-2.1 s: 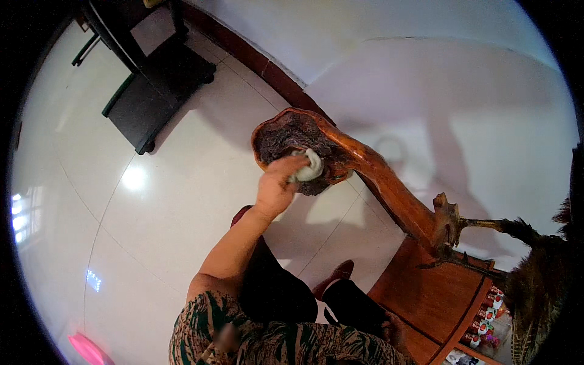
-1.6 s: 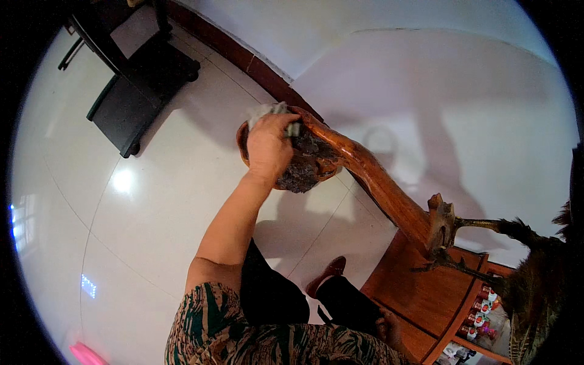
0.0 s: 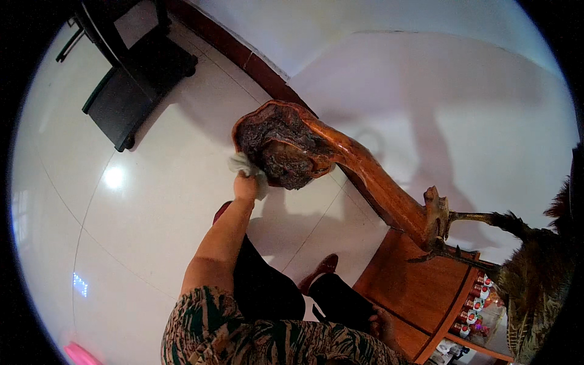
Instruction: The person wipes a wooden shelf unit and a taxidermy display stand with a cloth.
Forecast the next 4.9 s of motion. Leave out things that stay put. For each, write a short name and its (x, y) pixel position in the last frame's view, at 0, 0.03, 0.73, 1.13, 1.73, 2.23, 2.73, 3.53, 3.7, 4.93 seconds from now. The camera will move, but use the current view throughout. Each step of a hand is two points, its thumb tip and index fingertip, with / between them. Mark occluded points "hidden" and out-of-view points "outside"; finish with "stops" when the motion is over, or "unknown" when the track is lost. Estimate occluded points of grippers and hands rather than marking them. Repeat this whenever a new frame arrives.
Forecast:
pale grey-green cleaning cloth: (248, 172) (255, 172) (280, 176) (287, 212) (276, 169) (242, 146) (266, 176) (350, 199) (357, 242) (419, 363)
left hand: (254, 175)/(251, 169) (259, 175)/(255, 169) (286, 186)/(280, 177) (282, 209)/(278, 195) (275, 170)/(268, 156) (241, 147)/(233, 138) (268, 182)/(258, 174) (355, 208)/(344, 196) (369, 238)/(364, 222) (348, 292)/(346, 280)
right hand: (382, 308)/(374, 306) (382, 309)/(374, 307) (382, 309)/(374, 308) (382, 309)/(374, 308) (382, 309)/(374, 308) (384, 311)/(374, 310) (384, 311)/(375, 309) (380, 311)/(374, 307) (379, 313)/(375, 309) outside/(417, 361)

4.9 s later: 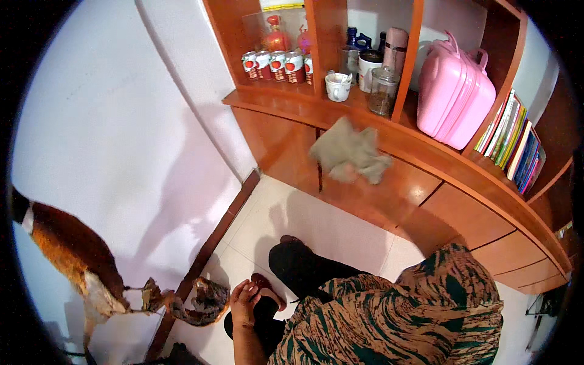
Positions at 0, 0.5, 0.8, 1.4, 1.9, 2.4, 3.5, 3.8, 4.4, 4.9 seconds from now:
pale grey-green cleaning cloth: (349, 151) (362, 133) (312, 122) (361, 133) (456, 170) (375, 140) (327, 121) (280, 109) (233, 101) (298, 113)
left hand: (247, 286)/(247, 280) (258, 259)/(258, 255) (273, 246)/(274, 243) (280, 217)/(282, 217) (288, 225)/(289, 219) (318, 215)/(324, 214) (333, 218)/(334, 218) (338, 226)/(340, 225) (334, 238)/(337, 238) (318, 217)/(322, 218)
right hand: (353, 165)/(352, 149) (369, 154)/(363, 127) (322, 139)/(312, 116) (371, 150)/(363, 133) (450, 185)/(457, 168) (366, 165)/(374, 144) (331, 139)/(325, 119) (285, 122)/(277, 106) (233, 110)/(227, 101) (306, 131)/(295, 112)

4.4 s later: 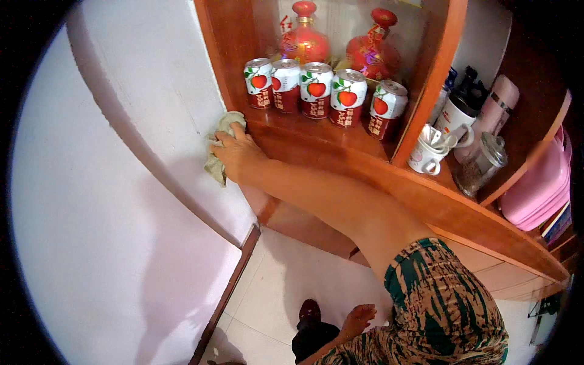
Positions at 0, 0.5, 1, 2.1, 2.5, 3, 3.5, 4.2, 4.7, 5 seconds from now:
pale grey-green cleaning cloth: (224, 146) (355, 186) (497, 244) (518, 219) (523, 225) (539, 250) (514, 245) (507, 243) (533, 247) (513, 244)
left hand: (372, 311)/(372, 308) (359, 300)/(360, 295) (353, 290)/(350, 280) (485, 231)/(478, 230) (485, 240)/(480, 230) (490, 228)/(482, 226) (486, 222)/(478, 220) stops
right hand: (225, 163)/(213, 147) (365, 215)/(352, 186) (492, 267)/(499, 247) (511, 230)/(512, 225) (517, 238)/(519, 228) (531, 258)/(534, 253) (504, 266)/(512, 253) (494, 266)/(506, 250) (523, 256)/(529, 246) (502, 264)/(514, 251)

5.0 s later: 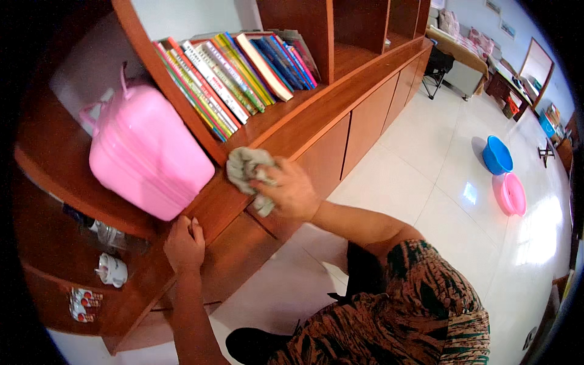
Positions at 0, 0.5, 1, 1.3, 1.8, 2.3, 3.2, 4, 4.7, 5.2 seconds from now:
pale grey-green cleaning cloth: (251, 175) (330, 153) (338, 139) (349, 135) (273, 235) (336, 143) (326, 169) (294, 239) (340, 198) (275, 230)
right hand: (270, 197)/(258, 179) (321, 165)/(335, 146) (336, 147)/(339, 133) (341, 142)/(346, 131) (270, 240)/(271, 233) (326, 151)/(335, 139) (312, 183)/(323, 171) (287, 234)/(285, 236) (331, 198)/(334, 195) (270, 226)/(267, 225)

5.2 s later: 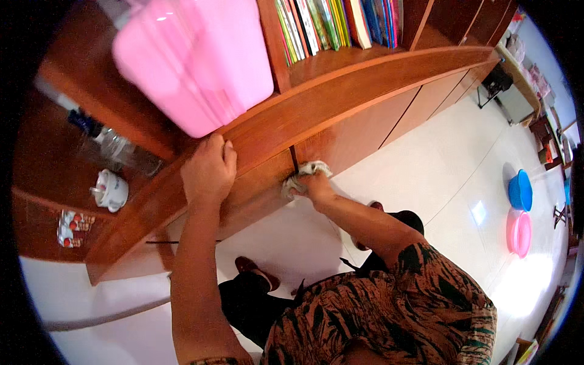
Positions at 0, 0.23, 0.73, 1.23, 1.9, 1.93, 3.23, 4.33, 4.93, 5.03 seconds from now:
pale grey-green cleaning cloth: (306, 178) (306, 152) (252, 271) (115, 246) (231, 150) (241, 145) (274, 129) (113, 244) (94, 255) (94, 256)
left hand: (228, 144)/(219, 149) (237, 146)/(227, 148) (241, 263)/(234, 249) (126, 242)/(111, 240) (271, 155)/(254, 136) (283, 150)/(266, 130) (304, 142)/(297, 121) (127, 247)/(113, 238) (96, 259)/(90, 258) (97, 258)/(91, 257)
right hand: (302, 173)/(299, 171) (303, 165)/(299, 151) (257, 278)/(255, 254) (297, 140)/(304, 97) (293, 141)/(291, 101) (295, 140)/(290, 99) (300, 128)/(288, 92) (206, 205)/(178, 184) (218, 194)/(184, 179) (217, 194)/(184, 179)

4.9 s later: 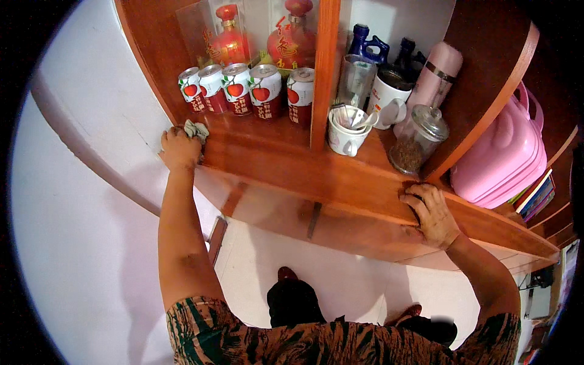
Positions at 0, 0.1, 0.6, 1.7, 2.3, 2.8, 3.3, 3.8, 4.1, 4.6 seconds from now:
pale grey-green cleaning cloth: (191, 133) (190, 134) (314, 178) (230, 178) (204, 178) (282, 211) (255, 196) (222, 215) (240, 224) (280, 231)
left hand: (190, 139)/(181, 130) (193, 139)/(185, 131) (332, 188)/(322, 165) (238, 179)/(224, 176) (207, 175)/(200, 169) (287, 209)/(273, 207) (262, 198)/(250, 195) (223, 213)/(222, 210) (237, 222)/(242, 218) (269, 219)/(277, 212)
right hand: (409, 228)/(405, 196) (409, 228)/(405, 197) (406, 224)/(404, 193) (404, 226)/(402, 194) (408, 225)/(405, 195) (409, 225)/(405, 195) (409, 223)/(408, 194) (418, 226)/(417, 199) (423, 228)/(420, 199) (412, 226)/(407, 195)

